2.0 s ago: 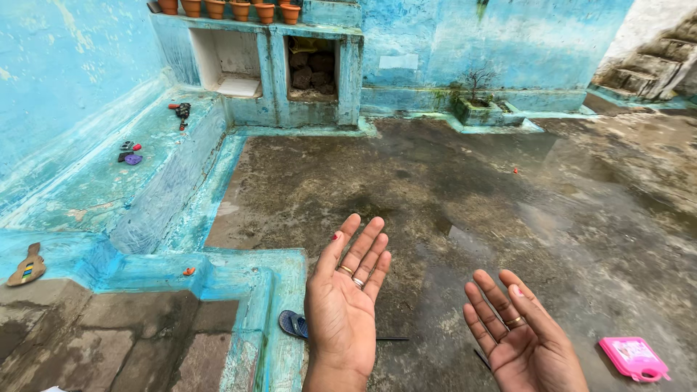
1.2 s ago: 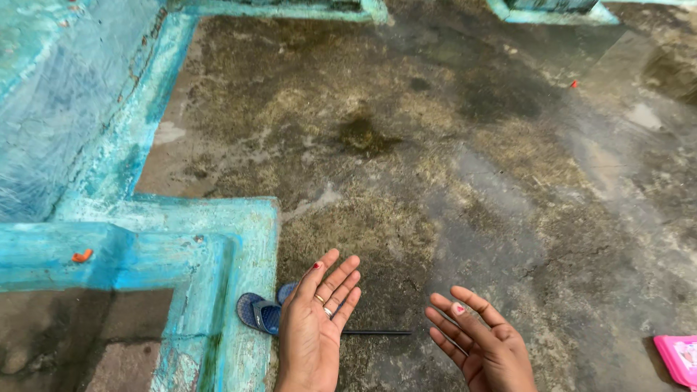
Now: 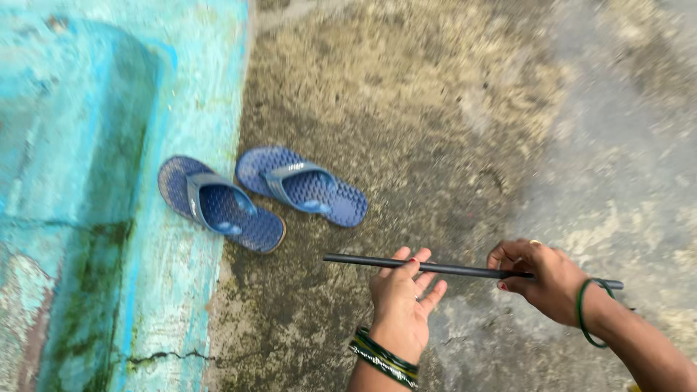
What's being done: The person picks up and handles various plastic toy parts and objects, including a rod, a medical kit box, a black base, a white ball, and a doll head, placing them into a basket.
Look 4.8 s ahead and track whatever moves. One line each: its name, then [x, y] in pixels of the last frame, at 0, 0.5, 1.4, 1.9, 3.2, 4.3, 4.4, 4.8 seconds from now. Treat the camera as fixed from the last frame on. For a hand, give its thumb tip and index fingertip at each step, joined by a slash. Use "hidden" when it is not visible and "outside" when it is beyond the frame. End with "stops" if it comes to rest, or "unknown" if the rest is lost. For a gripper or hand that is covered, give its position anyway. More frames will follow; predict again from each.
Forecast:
short black plastic rod: [472, 271] outside hidden hidden hidden hidden hidden hidden
left hand: [411, 258]/[403, 252] [642, 149]/[567, 87] unknown
right hand: [495, 285]/[494, 273] outside unknown

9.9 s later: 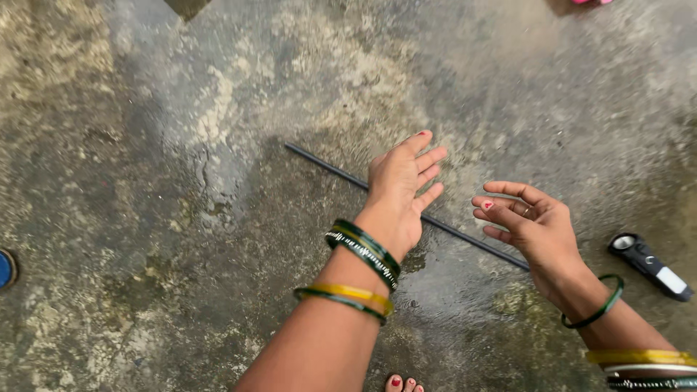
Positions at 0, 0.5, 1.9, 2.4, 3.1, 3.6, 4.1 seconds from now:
long black plastic rod: [426, 218] [421, 199] hidden hidden hidden hidden hidden
left hand: [422, 136]/[430, 134] [402, 164]/[402, 176] unknown
right hand: [494, 204]/[492, 189] [450, 218]/[452, 207] unknown

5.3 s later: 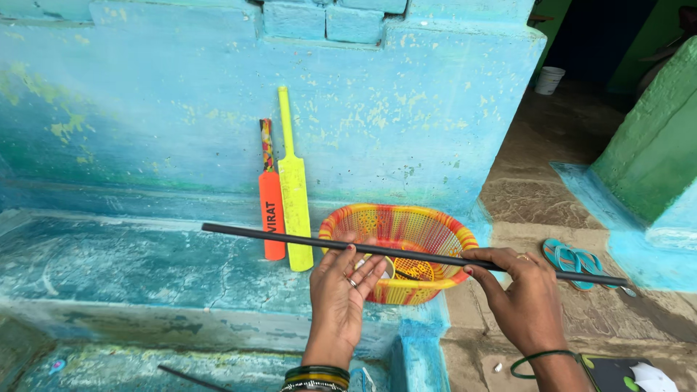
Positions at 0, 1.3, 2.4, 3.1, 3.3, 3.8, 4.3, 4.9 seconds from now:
long black plastic rod: [414, 255] [430, 214] [500, 240] hidden hidden hidden hidden hidden
left hand: [348, 245]/[352, 237] [406, 225]/[407, 229] [645, 282]/[696, 292] unknown
right hand: [465, 269]/[467, 255] [449, 223]/[446, 213] outside unknown

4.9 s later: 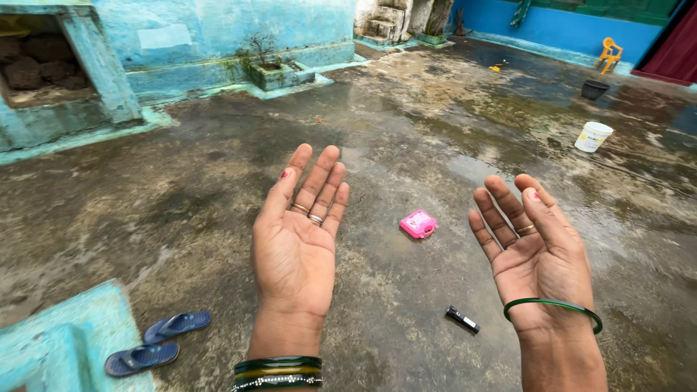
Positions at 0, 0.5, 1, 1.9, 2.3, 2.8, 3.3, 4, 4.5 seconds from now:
pink toy medical kit box: [418, 224] [418, 224] [418, 224] [418, 224] [418, 224] [434, 198] [431, 206] [437, 167] [416, 125]
left hand: [288, 172]/[310, 146] [322, 108]/[338, 101] [352, 87]/[363, 86] [410, 101]/[418, 105] [425, 123]/[428, 129] [423, 164]/[424, 169] [421, 177]/[407, 186] [415, 125]/[414, 133] [399, 87]/[396, 97]
right hand: [536, 192]/[521, 178] [488, 138]/[482, 134] [455, 103]/[455, 103] [471, 122]/[470, 126] [468, 142]/[466, 147] [453, 173]/[452, 177] [439, 186]/[441, 192] [457, 140]/[454, 150] [433, 113]/[424, 120]

